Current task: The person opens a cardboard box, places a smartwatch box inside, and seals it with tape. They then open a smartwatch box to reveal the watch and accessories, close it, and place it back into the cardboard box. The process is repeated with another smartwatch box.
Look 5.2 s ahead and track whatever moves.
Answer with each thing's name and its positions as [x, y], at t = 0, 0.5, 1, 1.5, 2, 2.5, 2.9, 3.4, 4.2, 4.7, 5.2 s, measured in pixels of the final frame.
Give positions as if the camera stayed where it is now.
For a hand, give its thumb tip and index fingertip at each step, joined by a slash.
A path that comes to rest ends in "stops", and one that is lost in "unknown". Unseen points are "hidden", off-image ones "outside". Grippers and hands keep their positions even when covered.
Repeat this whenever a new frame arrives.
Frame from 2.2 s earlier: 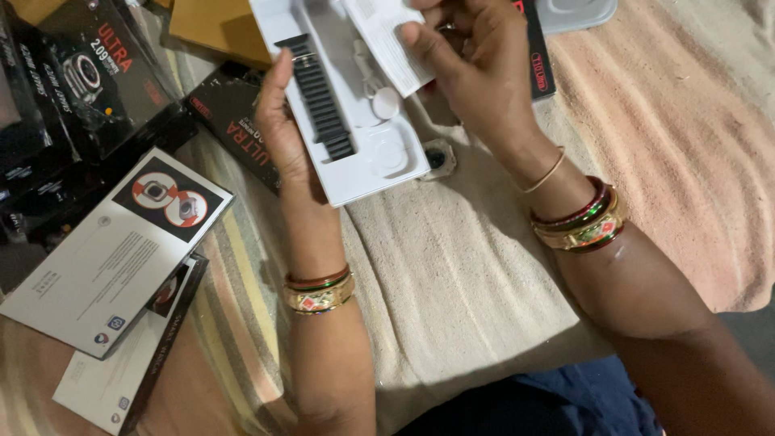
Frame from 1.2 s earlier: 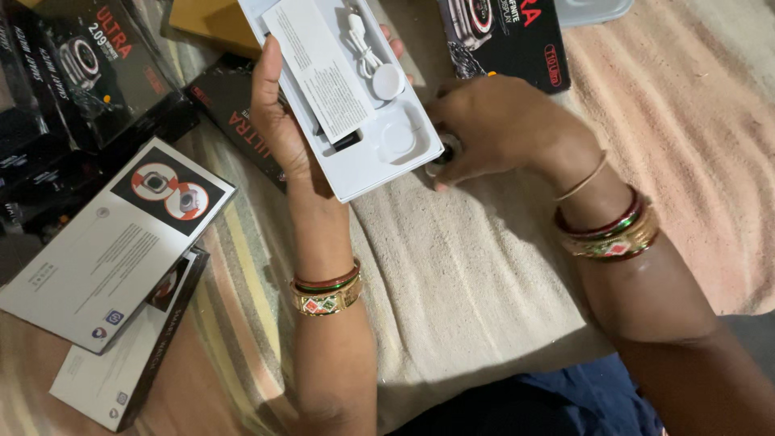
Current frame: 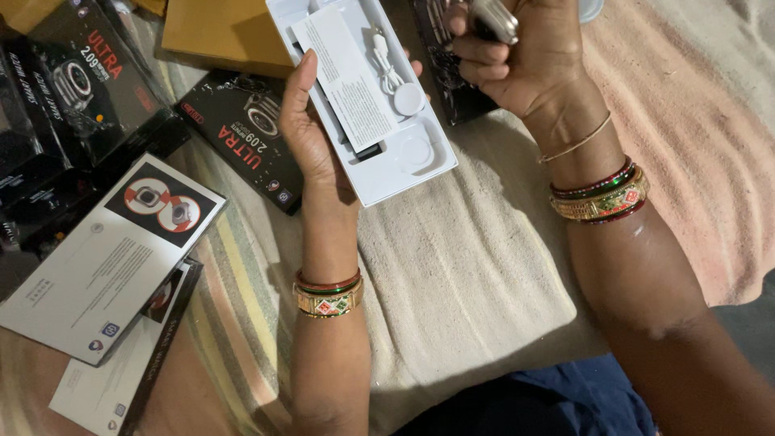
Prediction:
white smartwatch box tray: [361, 92] [362, 91] [358, 91] [344, 92] [348, 89] [385, 102] [409, 110] [438, 101] [486, 107] [493, 114] [451, 97]
white folded instruction leaflet: [345, 79] [346, 78] [342, 78] [322, 76] [330, 75] [366, 85] [401, 98] [424, 99] [478, 118] [492, 133] [439, 100]
silver smartwatch body: [494, 19] [501, 15] [492, 27] [435, 61] [415, 120] [438, 161] [471, 162] [518, 125] [566, 107] [574, 109] [533, 118]
slim brown cardboard box: [220, 31] [220, 31] [220, 31] [220, 31] [220, 31] [220, 31] [220, 31] [250, 38] [281, 50] [240, 37] [258, 50]
left hand: [303, 58]/[361, 28] [307, 56]/[360, 35] [305, 62]/[360, 34] [281, 76]/[311, 50] [292, 69]/[336, 22] [331, 73]/[357, 56] [340, 66]/[372, 32] [300, 61]/[302, 24] [375, 70]/[395, 70] [280, 53]/[301, 36] [307, 62]/[337, 29]
right hand: outside/[471, 0] outside/[472, 3] outside/[458, 27] [432, 39]/[425, 37] [420, 103]/[434, 89] [441, 20]/[443, 42] [436, 65]/[433, 65] [454, 64]/[441, 56] [477, 60]/[460, 41] [475, 77]/[458, 57] [467, 50]/[458, 33]

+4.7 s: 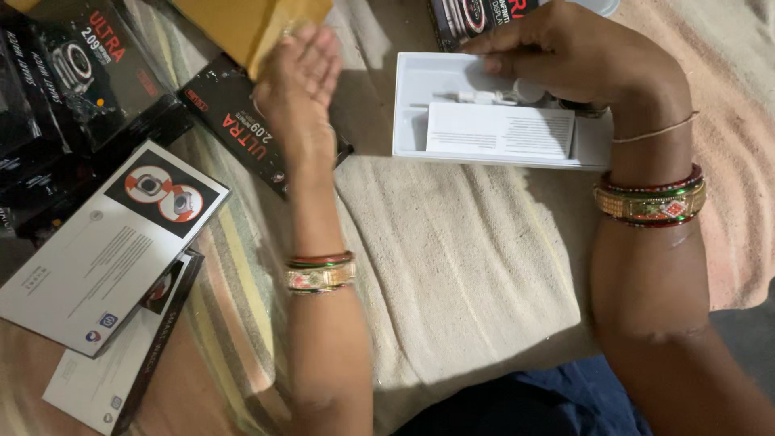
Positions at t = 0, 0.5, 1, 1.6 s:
white smartwatch box tray: [503, 111] [460, 93] [396, 88] [348, 80]
white folded instruction leaflet: [500, 131] [448, 95] [369, 95] [338, 90]
silver smartwatch body: [589, 109] [546, 118] [462, 128] [427, 116]
black Ultra smartwatch box (lid): [484, 17] [484, 17] [483, 44] [467, 41]
slim brown cardboard box: [248, 22] [268, 35] [246, 55] [246, 55]
left hand: [285, 42]/[307, 25] [315, 51]/[345, 19] [316, 71]/[369, 15] [252, 66]/[290, 23]
right hand: [486, 73]/[469, 52] [480, 45]/[471, 27] [470, 13]/outside [440, 81]/[450, 14]

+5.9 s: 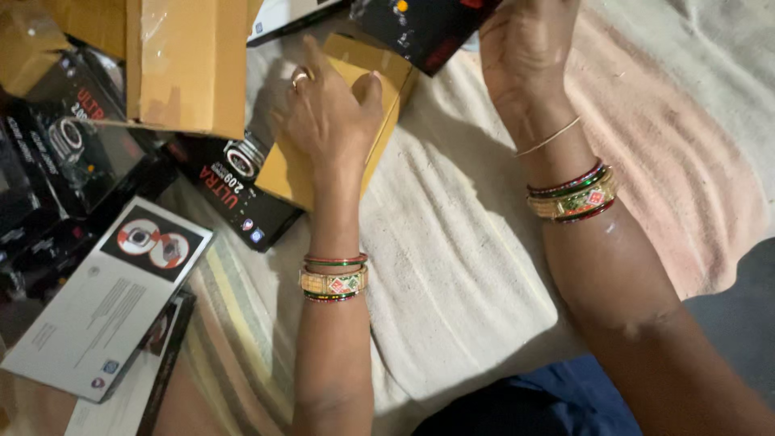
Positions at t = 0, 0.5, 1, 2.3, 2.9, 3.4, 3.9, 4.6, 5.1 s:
black Ultra smartwatch box (lid): [424, 18] [426, 2] outside [397, 28] [399, 31] [345, 32] [300, 54] [336, 46] [316, 58]
slim brown cardboard box: [337, 124] [351, 124] [340, 135] [331, 139] [336, 138] [326, 131] [291, 152] [313, 141] [297, 147]
left hand: [374, 74]/[301, 33] [414, 90]/[374, 39] [409, 108]/[339, 14] [417, 118]/[332, 3] [422, 103]/[310, 6] [389, 100]/[270, 13] [349, 109]/[228, 17] [382, 103]/[266, 24] [370, 118]/[245, 29]
right hand: outside outside outside outside outside/[460, 9] [408, 16]/[399, 21] [361, 81]/[348, 57] [368, 47]/[367, 49] [354, 76]/[356, 72]

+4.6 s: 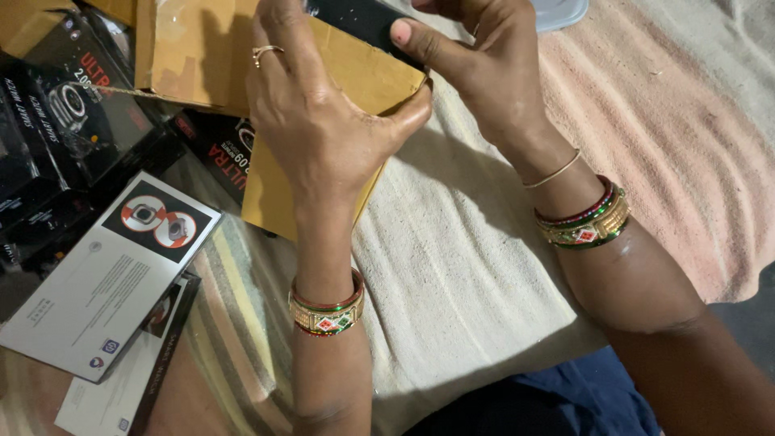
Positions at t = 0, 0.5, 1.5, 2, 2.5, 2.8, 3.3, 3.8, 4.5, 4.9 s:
black Ultra smartwatch box (lid): [363, 22] [340, 35] hidden hidden hidden outside [333, 66] [254, 50] [299, 79] [315, 47]
slim brown cardboard box: [333, 127] [316, 134] [345, 78] [338, 73] [402, 68] [390, 90] [357, 131] [326, 127] [335, 125] [327, 107]
left hand: [408, 88]/outside [394, 104]/outside [217, 45]/[241, 34] [213, 58]/[238, 51] [298, 48]/[319, 85] [335, 47]/outside [227, 72]/[245, 28] [174, 133]/[212, 75] [246, 86]/[234, 51] [203, 98]/[201, 27]
right hand: [399, 25]/[398, 27] [381, 57]/[383, 52] outside outside [436, 30]/outside [410, 62]/outside [384, 71]/[382, 29] [386, 35]/[371, 8] [338, 59]/[350, 12] outside/[400, 12]

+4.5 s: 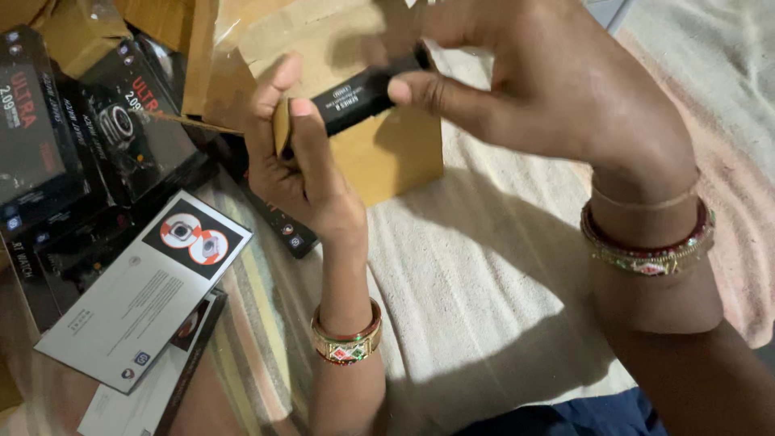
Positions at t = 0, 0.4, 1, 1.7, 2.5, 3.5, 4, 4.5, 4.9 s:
black Ultra smartwatch box (lid): [354, 97] [365, 69] hidden hidden [395, 118] [384, 107] [350, 122] [375, 82] [369, 95]
slim brown cardboard box: [375, 139] [371, 124] [379, 115] [377, 109] [391, 141] [381, 144] [384, 142] [385, 128] [377, 118]
left hand: [302, 101]/[291, 69] [266, 110]/[267, 47] [319, 115]/[284, 50] [347, 119]/[289, 60] [364, 94]/[348, 89] [341, 93]/[322, 78] [359, 113]/[326, 86] [321, 91]/[299, 56] [308, 130]/[289, 47]
right hand: [393, 82]/[404, 41] [452, 8]/[442, 42] [414, 44]/[387, 26] [399, 36]/[380, 19] [413, 85]/[385, 65] [401, 64]/[374, 60] [372, 93]/[365, 64] [413, 48]/[409, 25] [413, 64]/[400, 38]

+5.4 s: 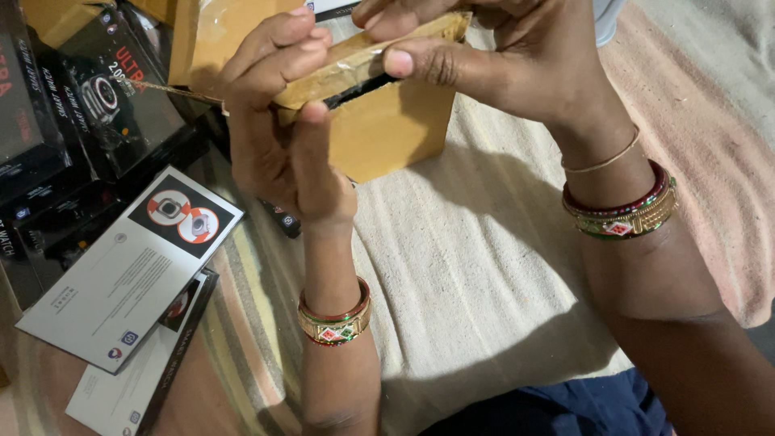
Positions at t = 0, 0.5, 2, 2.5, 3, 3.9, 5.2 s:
slim brown cardboard box: [378, 109] [369, 106] [360, 94] [363, 108] [364, 102] [364, 101] [351, 113]
left hand: [314, 104]/[311, 56] [295, 102]/[285, 36] [359, 64]/[310, 64] [365, 69]/[311, 61] [364, 59]/[312, 52] [363, 58]/[312, 48] [342, 61]/[320, 52]
right hand: [411, 63]/[404, 39] [432, 8]/[380, 37] outside unknown

